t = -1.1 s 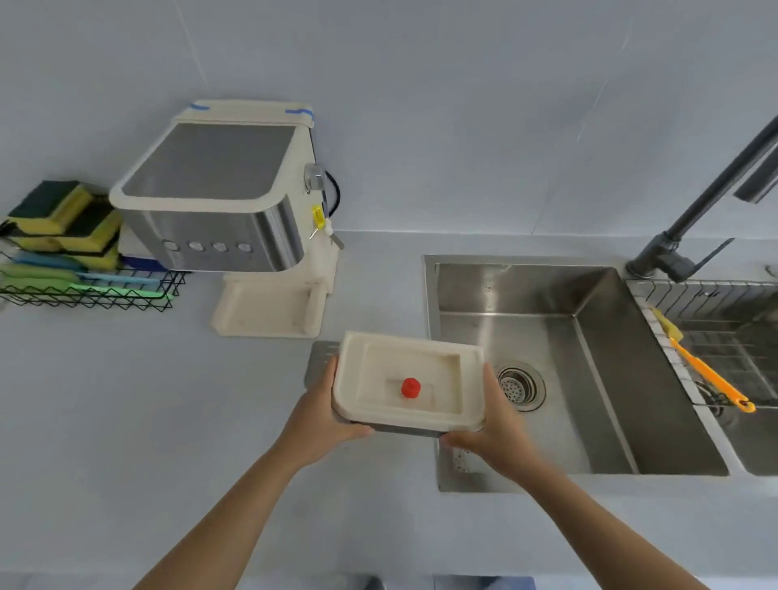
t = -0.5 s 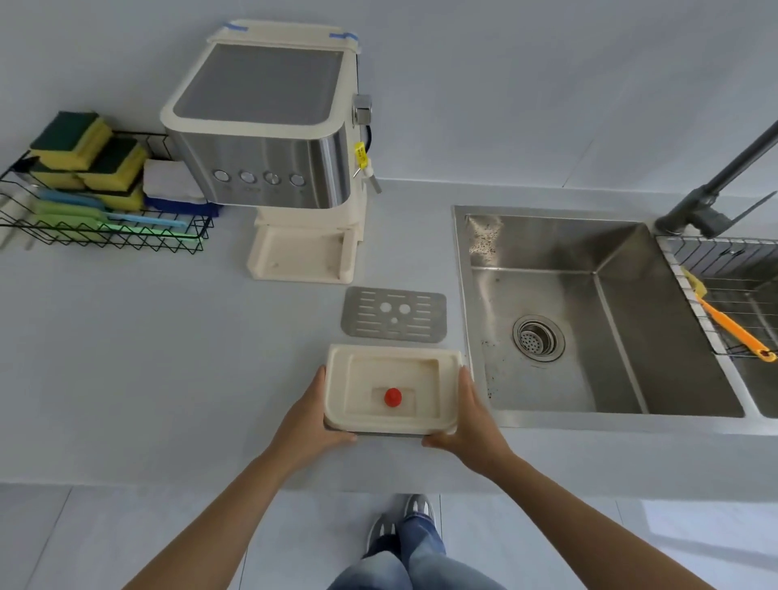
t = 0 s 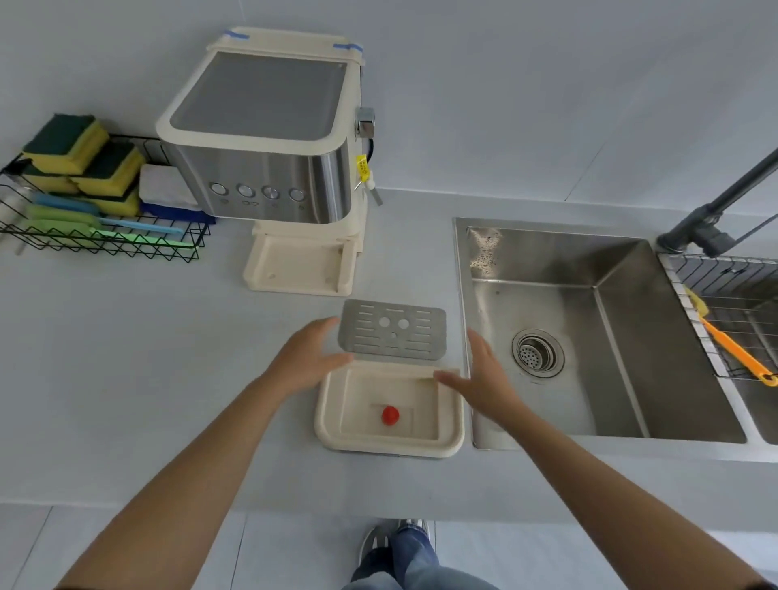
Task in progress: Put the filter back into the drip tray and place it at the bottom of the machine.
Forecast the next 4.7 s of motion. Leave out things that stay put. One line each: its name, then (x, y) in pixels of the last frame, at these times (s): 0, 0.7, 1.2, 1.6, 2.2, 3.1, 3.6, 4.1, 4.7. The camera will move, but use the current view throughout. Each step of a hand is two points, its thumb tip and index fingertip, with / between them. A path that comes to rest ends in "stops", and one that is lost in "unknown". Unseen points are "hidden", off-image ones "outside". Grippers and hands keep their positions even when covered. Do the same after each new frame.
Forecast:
slotted metal filter plate: (393, 330) (405, 312) (407, 311) (411, 313) (416, 313) (406, 414) (395, 419) (396, 413) (408, 411)
left hand: (351, 353)/(337, 311) (360, 354)/(363, 300) (364, 361)/(359, 310) (366, 357)/(356, 305) (363, 320)/(336, 306) (353, 388)/(328, 391) (350, 396)/(320, 390) (349, 394)/(319, 382) (361, 453)/(346, 382)
right hand: (432, 371)/(461, 325) (424, 357)/(433, 308) (425, 356)/(437, 307) (429, 358)/(436, 310) (445, 345)/(443, 301) (442, 425)/(451, 375) (431, 422)/(441, 381) (430, 410)/(444, 371) (424, 455)/(449, 368)

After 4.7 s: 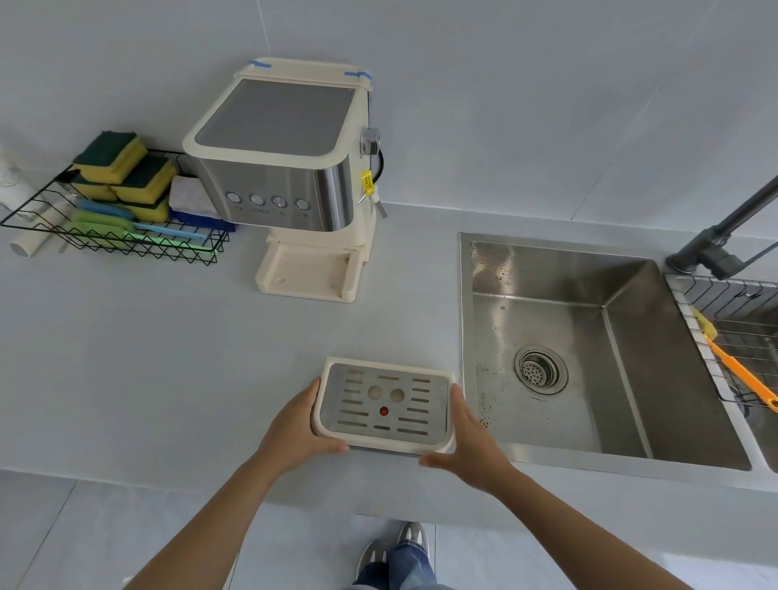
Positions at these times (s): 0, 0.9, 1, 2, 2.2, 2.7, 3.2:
cream drip tray with red float: (385, 408) (362, 356) (351, 344) (302, 284) (305, 285) (310, 278) (312, 276)
slotted metal filter plate: (385, 403) (363, 351) (349, 339) (298, 279) (301, 280) (307, 272) (309, 271)
left hand: (351, 450)/(342, 382) (333, 397)/(305, 333) (320, 383)/(296, 323) (268, 308)/(262, 270) (271, 306)/(264, 267) (277, 295)/(265, 256) (279, 296)/(268, 257)
right hand: (411, 457)/(442, 375) (397, 391)/(405, 327) (386, 379)/(393, 316) (318, 312)/(337, 269) (321, 315)/(340, 274) (330, 307)/(348, 275) (333, 304)/(352, 274)

